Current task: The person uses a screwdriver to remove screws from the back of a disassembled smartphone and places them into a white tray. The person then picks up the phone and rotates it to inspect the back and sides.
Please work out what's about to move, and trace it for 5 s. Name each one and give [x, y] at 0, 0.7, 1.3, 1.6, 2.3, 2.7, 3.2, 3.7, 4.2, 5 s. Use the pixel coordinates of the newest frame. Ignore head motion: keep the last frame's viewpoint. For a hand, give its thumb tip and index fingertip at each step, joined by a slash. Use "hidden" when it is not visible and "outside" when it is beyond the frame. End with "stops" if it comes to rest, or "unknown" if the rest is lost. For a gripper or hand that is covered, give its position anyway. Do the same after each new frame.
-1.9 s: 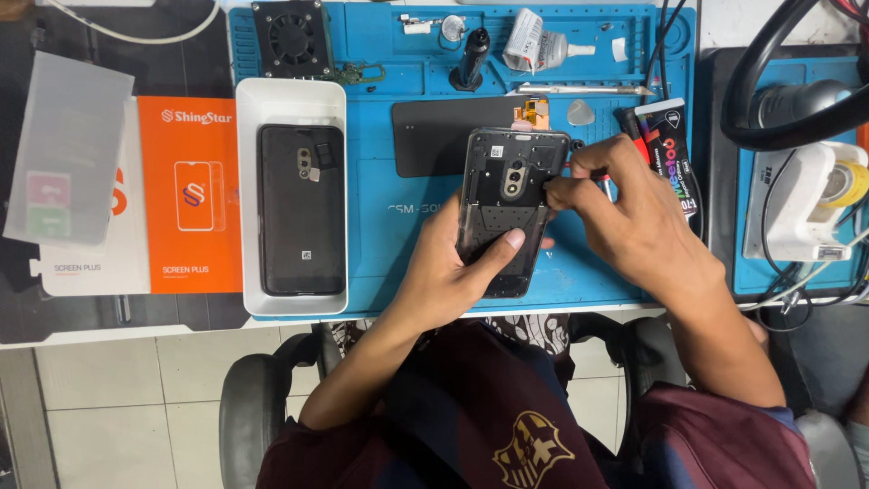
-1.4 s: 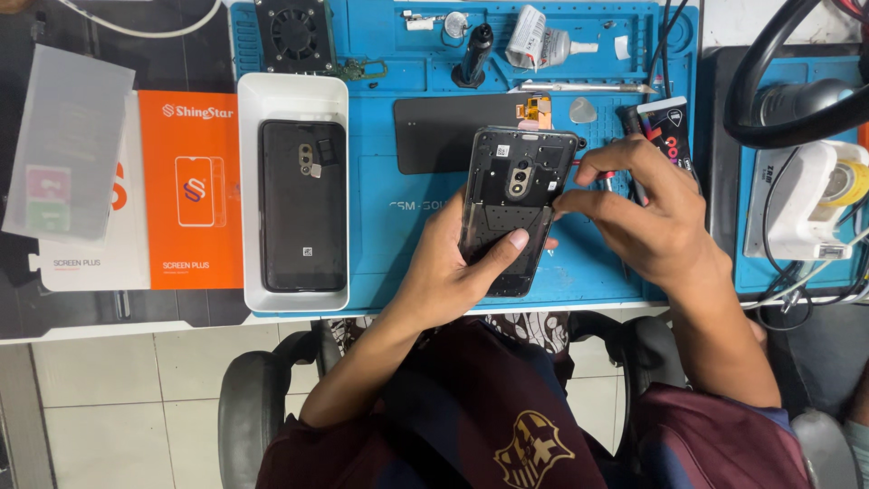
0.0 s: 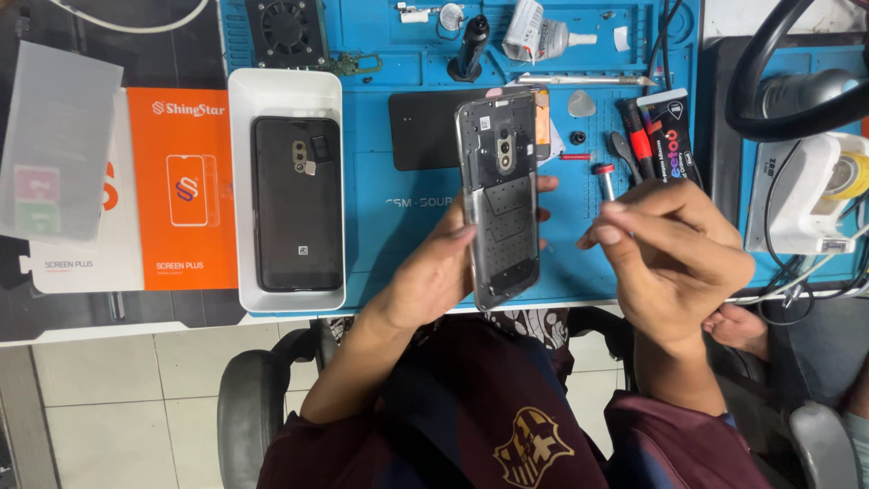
black smartphone with back cover removed: [500, 200] [506, 191] [486, 184] [486, 183] [488, 185] [487, 187] [506, 218] [492, 214] stops
left hand: [469, 223]/[519, 162] [543, 307]/[471, 147] [548, 280]/[437, 145] [546, 280]/[438, 148] [550, 284]/[445, 149] [550, 283]/[444, 153] [507, 305]/[485, 156] [501, 300]/[475, 154] [509, 307]/[479, 159] [505, 311]/[480, 161]
right hand: [597, 220]/[615, 198] [528, 237]/[551, 209] [533, 219]/[541, 204] [535, 224]/[538, 201] [536, 220]/[543, 209] [536, 225]/[542, 216] [511, 261]/[532, 229] [497, 270]/[515, 249] [504, 266]/[521, 241] [509, 274]/[514, 263]

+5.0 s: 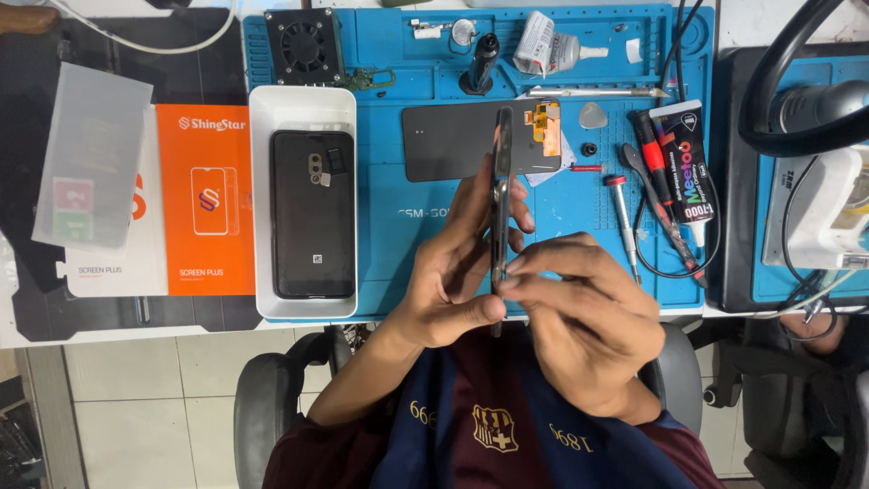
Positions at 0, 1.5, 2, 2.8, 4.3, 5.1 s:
black smartphone with back cover removed: [500, 220] [491, 207] [472, 196] [483, 196] [489, 192] [475, 186]
left hand: [506, 316]/[487, 168] [511, 288]/[463, 156] [502, 250]/[444, 141] [509, 270]/[446, 144] [504, 253]/[452, 140] [440, 220]/[513, 162]
right hand: [512, 280]/[516, 269] [527, 258]/[526, 259] [543, 253]/[557, 232] [533, 219]/[534, 217] [611, 224]/[606, 212] [651, 209]/[647, 193]

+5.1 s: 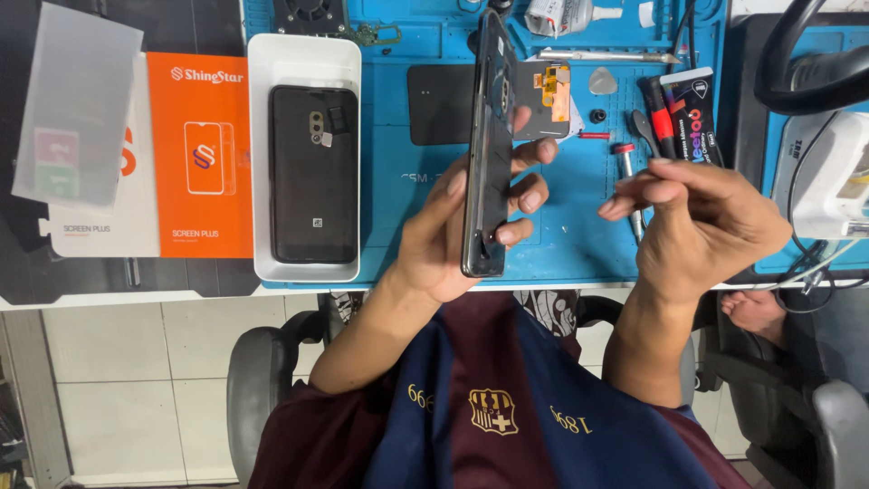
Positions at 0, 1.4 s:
black smartphone with back cover removed: [489, 147] [542, 173]
left hand: [454, 179]/[527, 125] [525, 250]/[590, 119]
right hand: [670, 174]/[664, 159] [650, 174]/[644, 180]

